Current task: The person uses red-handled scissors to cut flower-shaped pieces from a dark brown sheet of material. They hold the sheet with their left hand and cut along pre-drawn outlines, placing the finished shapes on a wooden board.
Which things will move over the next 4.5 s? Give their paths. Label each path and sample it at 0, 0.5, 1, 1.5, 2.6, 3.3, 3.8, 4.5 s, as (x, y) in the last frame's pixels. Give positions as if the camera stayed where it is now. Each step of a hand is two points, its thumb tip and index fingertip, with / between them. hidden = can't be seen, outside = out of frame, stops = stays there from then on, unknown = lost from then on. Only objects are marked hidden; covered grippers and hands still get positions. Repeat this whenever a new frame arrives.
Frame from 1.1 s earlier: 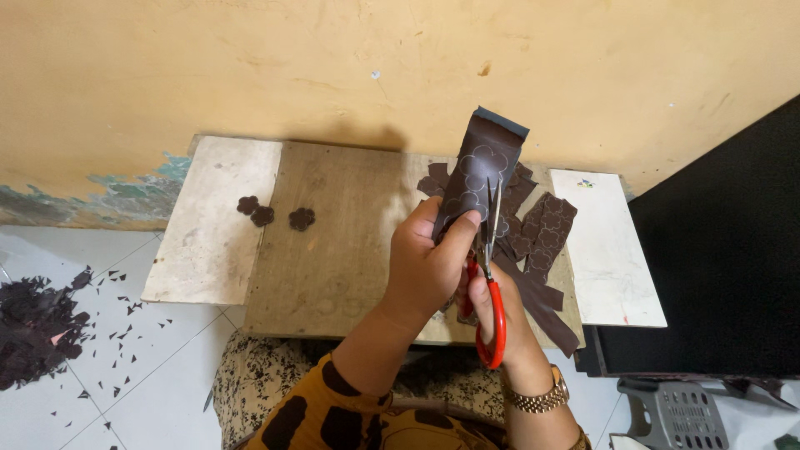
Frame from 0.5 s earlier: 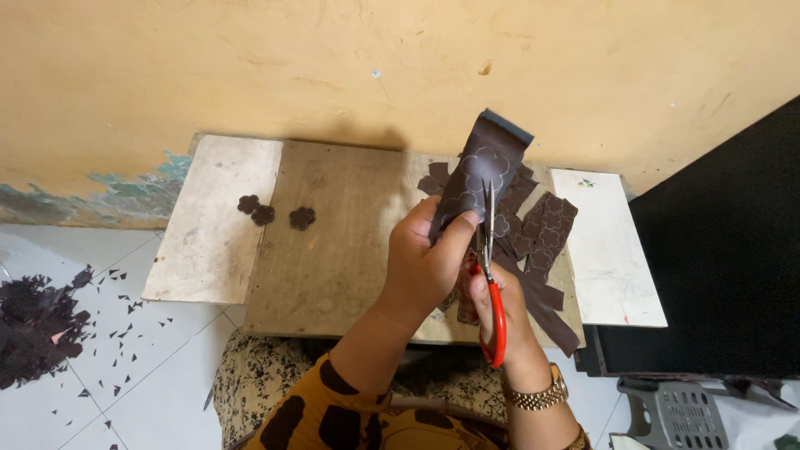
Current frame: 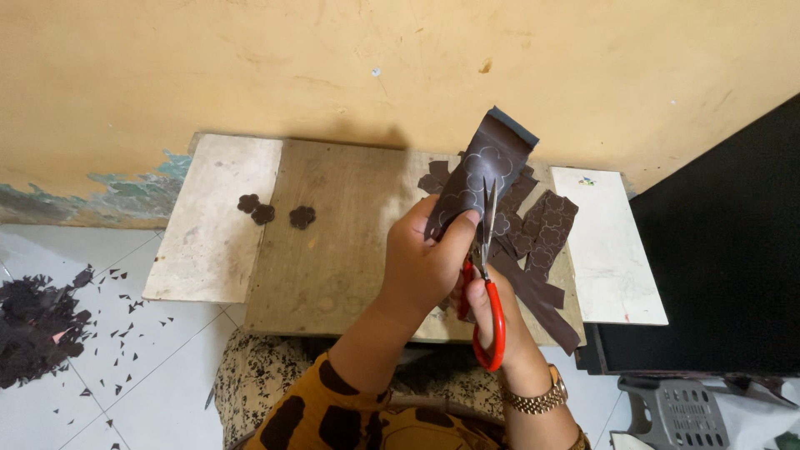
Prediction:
dark brown sheet with flower outlines: (482, 175) (482, 177) (488, 186) (497, 187) (495, 200) (494, 201) (501, 202) (502, 184)
right hand: (479, 283)/(452, 283) (477, 283)/(459, 293) (474, 287)/(464, 298) (477, 288)/(458, 291) (473, 291)/(467, 304) (485, 292)/(468, 304) (492, 288)/(467, 307) (492, 275)/(470, 295)

